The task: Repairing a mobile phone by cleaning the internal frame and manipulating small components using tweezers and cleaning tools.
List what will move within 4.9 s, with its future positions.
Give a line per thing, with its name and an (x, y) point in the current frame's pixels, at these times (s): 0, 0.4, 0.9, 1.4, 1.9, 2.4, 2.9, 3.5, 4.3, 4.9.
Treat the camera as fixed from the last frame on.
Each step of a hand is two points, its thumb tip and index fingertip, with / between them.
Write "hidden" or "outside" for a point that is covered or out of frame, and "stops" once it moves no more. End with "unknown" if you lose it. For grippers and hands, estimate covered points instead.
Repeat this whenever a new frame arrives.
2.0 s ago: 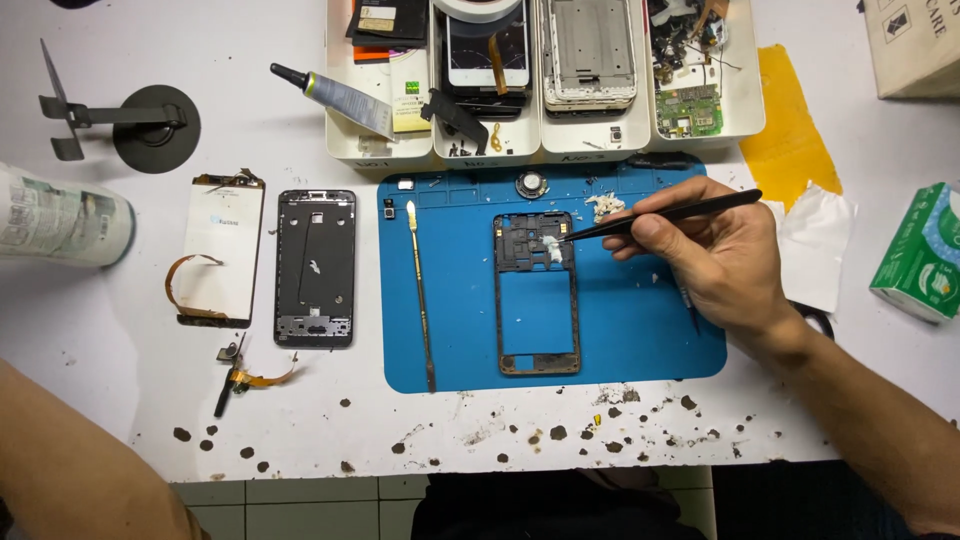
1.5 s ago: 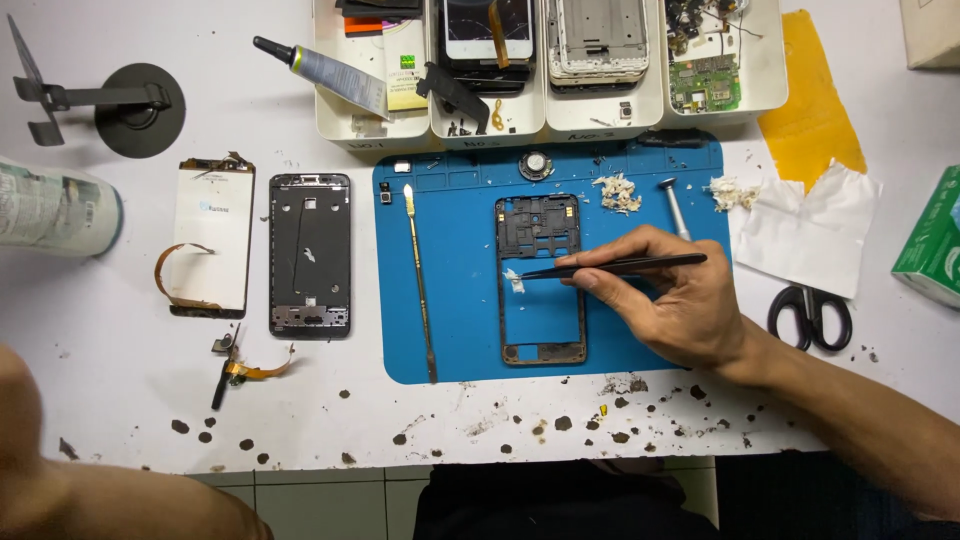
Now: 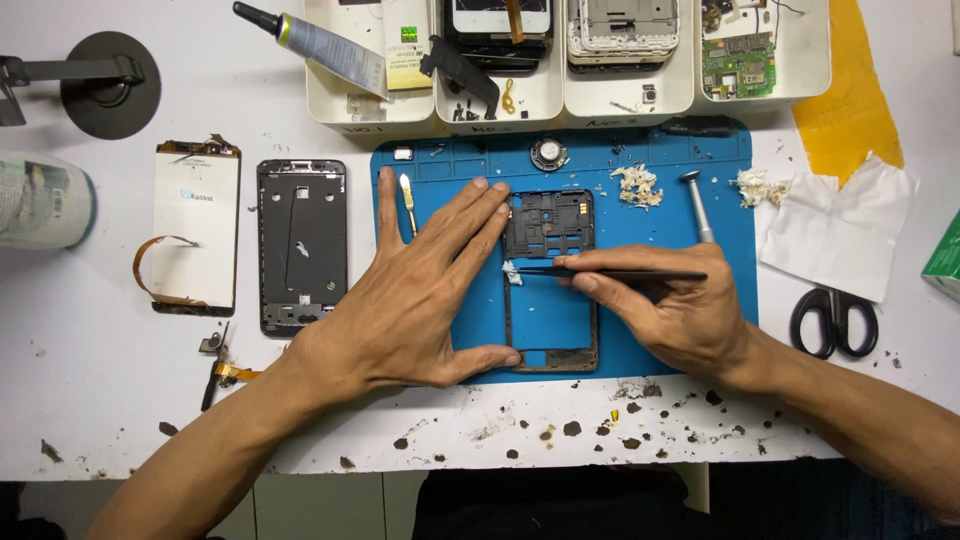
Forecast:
black tweezers: (612, 273) (615, 307) (620, 295) (635, 260) (635, 269) (648, 273) (647, 277) (642, 281) (649, 290) (611, 314)
small white tissue wad: (511, 273) (514, 294) (515, 293) (521, 282) (523, 280) (524, 277) (524, 277) (522, 282) (528, 296) (518, 286)
left hand: (523, 367)/(509, 204) (522, 385)/(510, 203) (523, 386)/(509, 204) (533, 298)/(508, 252) (518, 281)/(510, 269) (516, 286)/(503, 266) (515, 282)/(498, 259) (518, 292)/(487, 248) (519, 302)/(498, 250) (533, 388)/(514, 212)
right hand: (580, 282)/(568, 263) (575, 314)/(568, 298) (583, 299)/(574, 286) (603, 266)/(589, 253) (606, 277)/(590, 257) (622, 274)/(605, 246) (614, 281)/(601, 259) (605, 292)/(593, 264) (595, 316)/(588, 290) (566, 324)/(556, 305)

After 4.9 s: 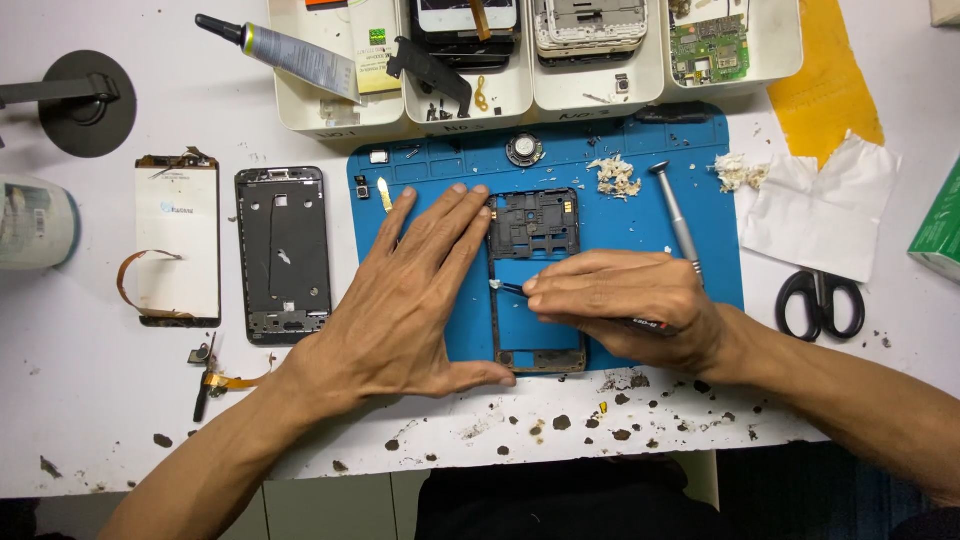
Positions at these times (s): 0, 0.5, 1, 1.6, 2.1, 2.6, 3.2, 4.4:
black tweezers: (588, 307) (586, 304) (593, 284) (581, 312) (588, 319) (590, 281) (588, 308) (584, 321)
small white tissue wad: (495, 283) (493, 285) (495, 261) (494, 286) (494, 297) (495, 265) (496, 289) (494, 280)
right hand: (545, 319)/(534, 301) (544, 316)/(532, 297) (545, 304)/(536, 280) (542, 326)/(532, 306) (546, 328)/(536, 305) (546, 296)/(536, 270) (545, 319)/(536, 294) (550, 329)/(533, 303)

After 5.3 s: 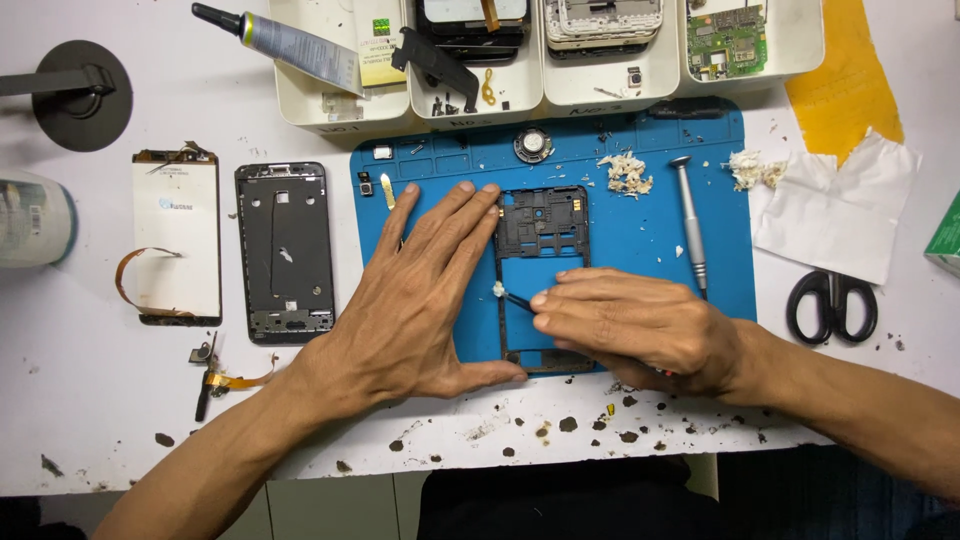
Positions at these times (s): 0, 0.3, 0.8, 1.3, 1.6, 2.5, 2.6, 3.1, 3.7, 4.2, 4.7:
black tweezers: (585, 336) (586, 328) (592, 309) (590, 314) (590, 306) (600, 321) (601, 316) (597, 333) (614, 298) (601, 270) (602, 268)
small white tissue wad: (499, 289) (501, 279) (500, 263) (502, 270) (499, 261) (502, 287) (503, 288) (501, 297) (506, 289) (502, 298) (502, 288)
right hand: (576, 339)/(541, 318) (571, 336)/(542, 311) (557, 313)/(542, 294) (556, 317)/(541, 296) (555, 308)/(540, 290) (562, 328)/(547, 305) (564, 322)/(549, 302) (567, 341)/(544, 323) (573, 316)/(560, 295) (564, 282)/(555, 278) (564, 278)/(549, 270)

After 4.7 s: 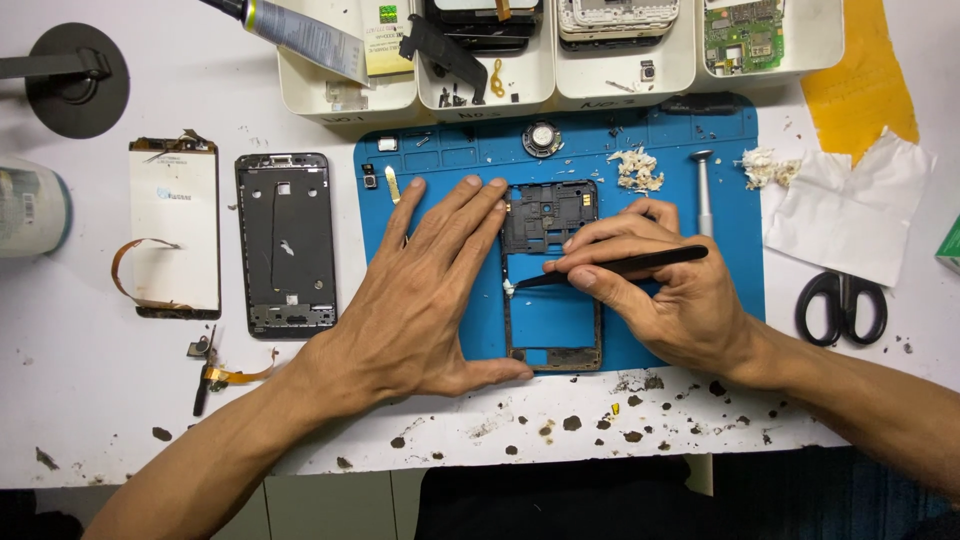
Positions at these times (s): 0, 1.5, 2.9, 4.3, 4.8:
black tweezers: (612, 267) (623, 261) (612, 262) (594, 321) (590, 345)
small white tissue wad: (509, 287) (515, 285) (509, 247) (509, 266) (506, 280)
right hand: (572, 277)/(557, 268) (586, 267)/(569, 262) (569, 266)/(568, 248) (565, 323)/(548, 310) (560, 334)/(547, 329)

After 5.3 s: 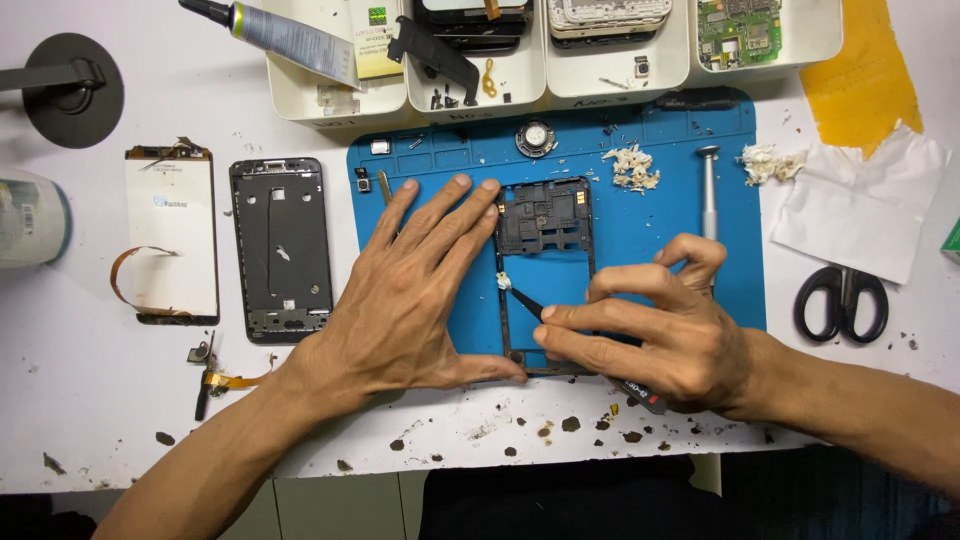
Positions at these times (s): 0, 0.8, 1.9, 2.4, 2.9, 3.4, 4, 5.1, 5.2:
black tweezers: (585, 349) (579, 393) (570, 375) (569, 383) (636, 287) (570, 398) (576, 378) (571, 342) (572, 367)
small white tissue wad: (502, 280) (503, 306) (504, 285) (503, 295) (524, 278) (509, 304) (506, 290) (501, 263) (501, 278)
right hand: (553, 342)/(541, 334) (577, 383)/(536, 367) (570, 377)/(534, 356) (572, 381)/(535, 360) (585, 296)/(581, 276) (559, 389)/(532, 371) (570, 378)/(540, 357) (553, 333)/(532, 323) (556, 353)/(531, 342)

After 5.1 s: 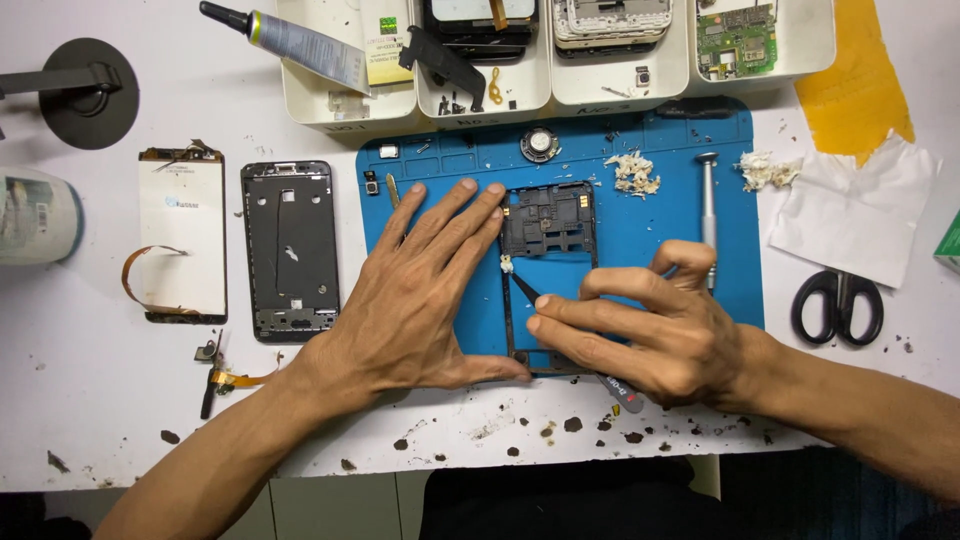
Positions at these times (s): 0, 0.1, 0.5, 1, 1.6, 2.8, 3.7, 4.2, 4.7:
black tweezers: (574, 341) (575, 365) (608, 321) (589, 378) (577, 350) (567, 229) (566, 227) (573, 214) (566, 236)
small white tissue wad: (507, 264) (506, 279) (517, 276) (506, 304) (504, 277) (510, 307) (511, 307) (509, 290) (511, 314)
right hand: (557, 332)/(537, 323) (560, 352)/(535, 341) (568, 336)/(558, 314) (565, 365)/(545, 354) (566, 351)/(542, 332) (542, 254)/(548, 226) (537, 251)/(547, 227) (542, 232)/(556, 215) (539, 252)/(550, 226)

